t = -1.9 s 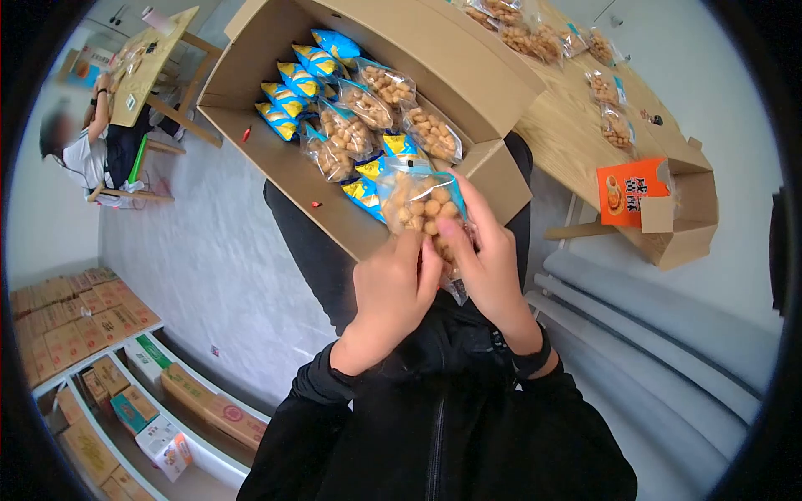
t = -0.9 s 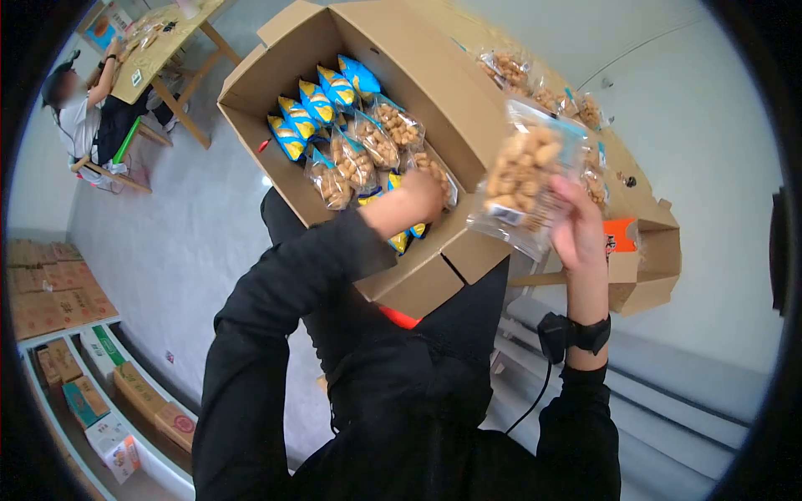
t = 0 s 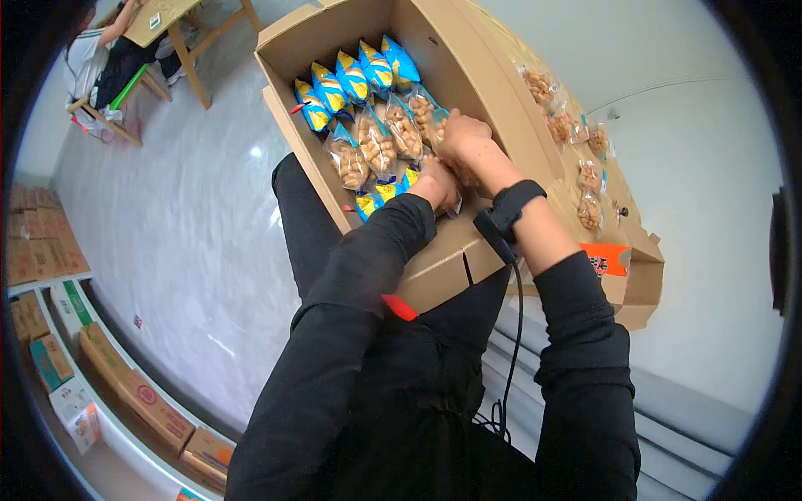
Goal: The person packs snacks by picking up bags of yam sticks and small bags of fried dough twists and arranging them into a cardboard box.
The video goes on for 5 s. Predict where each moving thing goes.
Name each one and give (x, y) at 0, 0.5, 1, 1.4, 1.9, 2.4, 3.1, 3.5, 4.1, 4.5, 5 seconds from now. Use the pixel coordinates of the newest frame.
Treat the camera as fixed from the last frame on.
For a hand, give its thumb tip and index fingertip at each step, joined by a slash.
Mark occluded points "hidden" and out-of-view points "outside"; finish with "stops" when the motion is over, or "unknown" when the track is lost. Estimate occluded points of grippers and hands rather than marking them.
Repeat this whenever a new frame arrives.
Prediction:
clear bag of fried dough twists: (447, 140) (466, 178) (464, 184) (456, 175) (458, 169) (453, 164) (469, 172) stops
clear bag of fried dough twists: (451, 194) (442, 189) (434, 168) (443, 178) stops
left hand: (453, 195)/(460, 177) (438, 201)/(442, 189) (444, 213)/(447, 197) (419, 212)/(427, 193) (387, 212)/(380, 205) (388, 209)/(378, 209) (388, 212)/(377, 213) (386, 214)/(377, 212) (343, 197)/(322, 165) (337, 197)/(327, 181) (331, 199)/(324, 190)
right hand: (442, 148)/(460, 120) (460, 172)/(458, 167) (448, 167)/(453, 145) (446, 169)/(455, 155) (478, 203)/(482, 205) (468, 193)/(474, 194) (423, 221)/(423, 209) (394, 182)/(402, 177) (571, 212)/(564, 212) (555, 216)/(563, 210) (577, 202)/(597, 197)

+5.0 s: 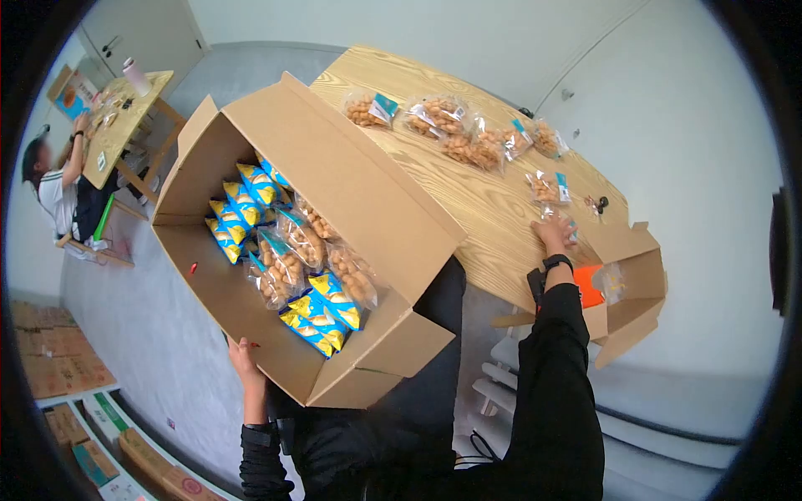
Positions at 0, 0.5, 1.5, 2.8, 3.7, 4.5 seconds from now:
large open cardboard box: (301, 244) (303, 251) (295, 264) (295, 264) (295, 264) (300, 285)
clear bag of fried dough twists: (561, 228) (544, 225) (530, 271) (285, 386) (230, 267) (191, 270)
left hand: (240, 337)/(239, 325) (243, 337)/(246, 327) (234, 374)/(239, 369) (287, 390)/(265, 358) (234, 240)/(211, 221) (193, 241)/(186, 186)
right hand: (533, 226)/(556, 209) (533, 231)/(541, 215) (550, 299)/(560, 285) (373, 383)/(375, 341) (365, 398)/(362, 385) (357, 410)/(364, 396)

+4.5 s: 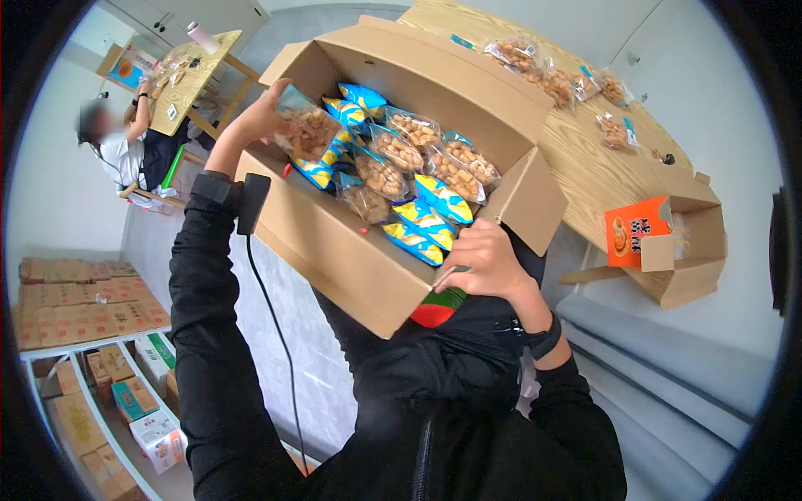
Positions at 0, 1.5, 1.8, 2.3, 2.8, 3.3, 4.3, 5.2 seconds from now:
large open cardboard box: (395, 175) (393, 181) (392, 187) (392, 195) (387, 171) (391, 131) (405, 120) (398, 133)
clear bag of fried dough twists: (305, 125) (297, 160) (298, 166) (286, 141) stops
clear bag of fried dough twists: (555, 85) (555, 85) (555, 85) (555, 85) (555, 85) (555, 85) (555, 85) (620, 73)
left hand: (294, 130)/(289, 87) (278, 154)/(263, 159) (279, 158)/(274, 154) (262, 184)/(243, 191) (250, 165)/(254, 174) (329, 150)/(324, 144) (383, 165)/(379, 176) (382, 168)/(376, 181)
right hand: (445, 289)/(455, 271) (454, 285)/(461, 283) (500, 214)/(524, 231) (442, 283)/(462, 297) (492, 211)/(492, 216) (497, 155)/(499, 169) (562, 121)/(565, 104) (643, 117)/(646, 81)

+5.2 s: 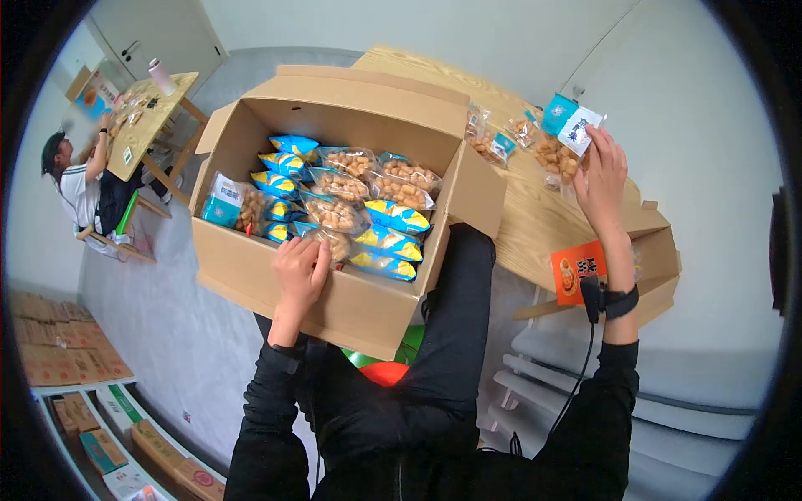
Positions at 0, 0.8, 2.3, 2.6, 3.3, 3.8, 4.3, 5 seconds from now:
clear bag of fried dough twists: (564, 138) (337, 243) (352, 281) (349, 272) (364, 328) (364, 329) (366, 341) (358, 350)
left hand: (324, 245)/(318, 258) (337, 282)/(320, 242) (362, 331)/(368, 341) (352, 359)/(358, 342) (297, 311)/(349, 298) (340, 318)/(348, 307) (349, 326)/(351, 320) (325, 319)/(328, 303)
right hand: (587, 168)/(592, 132) (377, 302)/(393, 300) (398, 314)/(406, 315) (400, 332)/(407, 329) (398, 291)/(378, 295) (381, 314)/(382, 297) (376, 318)/(374, 300) (384, 309)/(373, 316)

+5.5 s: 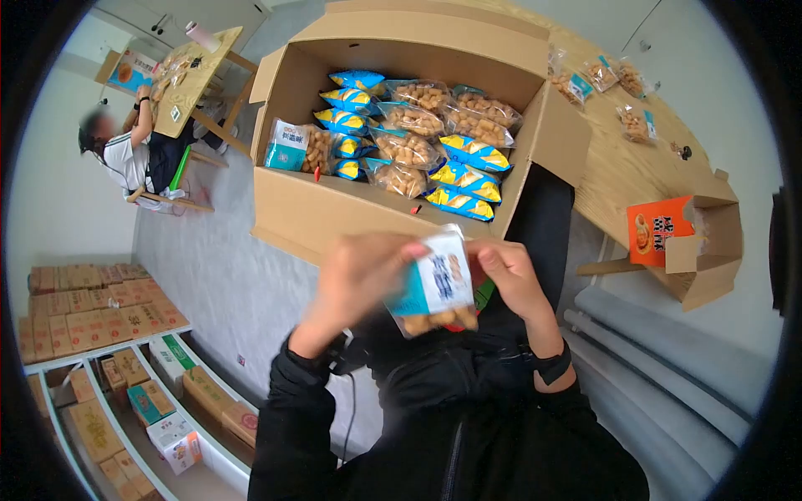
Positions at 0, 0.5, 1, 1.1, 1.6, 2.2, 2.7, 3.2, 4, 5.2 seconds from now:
clear bag of fried dough twists: (432, 283) (337, 132) (339, 155) stops
clear bag of fried dough twists: (570, 85) (570, 85) (570, 85) (570, 85) (570, 85) (570, 85) (570, 85) (569, 80) (569, 78) (464, 264)
left hand: (418, 254)/(415, 244) (306, 120)/(296, 129) (307, 148)/(301, 149) (303, 148)/(299, 148) (303, 143)/(298, 142) (275, 150)/(269, 160) (281, 222)/(284, 229) (276, 284)/(280, 292) (295, 281)/(295, 290) (434, 236)/(446, 224)
right hand: (478, 251)/(463, 258) (525, 233)/(492, 249) (520, 230)/(495, 249) (519, 230)/(494, 249) (518, 230)/(495, 248) (578, 212)/(547, 222) (584, 128)/(577, 138) (567, 80)/(559, 73) (583, 91)/(584, 86) (487, 234)/(484, 221)

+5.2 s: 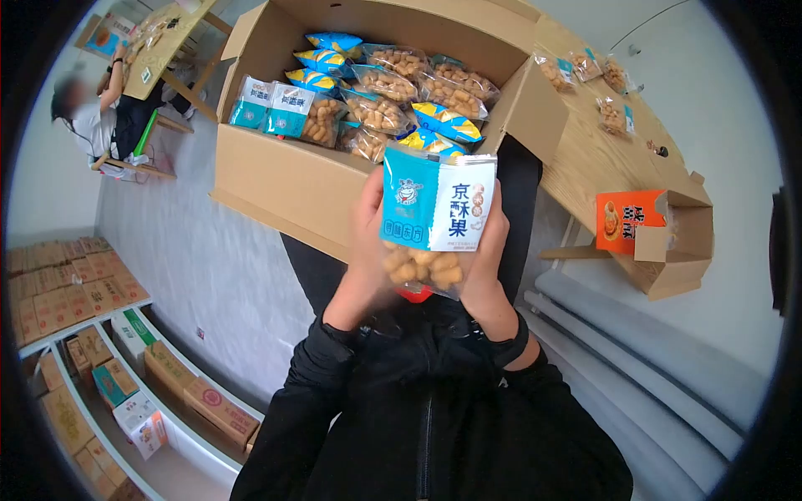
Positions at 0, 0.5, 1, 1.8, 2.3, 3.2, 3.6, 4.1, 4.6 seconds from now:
clear bag of fried dough twists: (434, 219) (423, 216) (454, 250) (378, 132) (346, 130) stops
clear bag of fried dough twists: (555, 71) (555, 71) (555, 71) (555, 71) (555, 71) (555, 71) (555, 71) (555, 69) (595, 130)
left hand: (401, 191)/(414, 181) (401, 200)/(406, 191) (442, 235)/(425, 197) (332, 101)/(341, 100) (326, 111)/(318, 112) (293, 114)/(286, 113) (212, 212)/(214, 214) (193, 258)/(197, 260) (260, 226)/(262, 227)
right hand: (458, 193)/(455, 181) (459, 181)/(457, 172) (482, 195)/(464, 201) (569, 199)/(541, 197) (555, 203)/(533, 202) (594, 159)/(580, 157) (564, 97)/(559, 101) (574, 88)/(568, 84) (606, 143)/(612, 142)

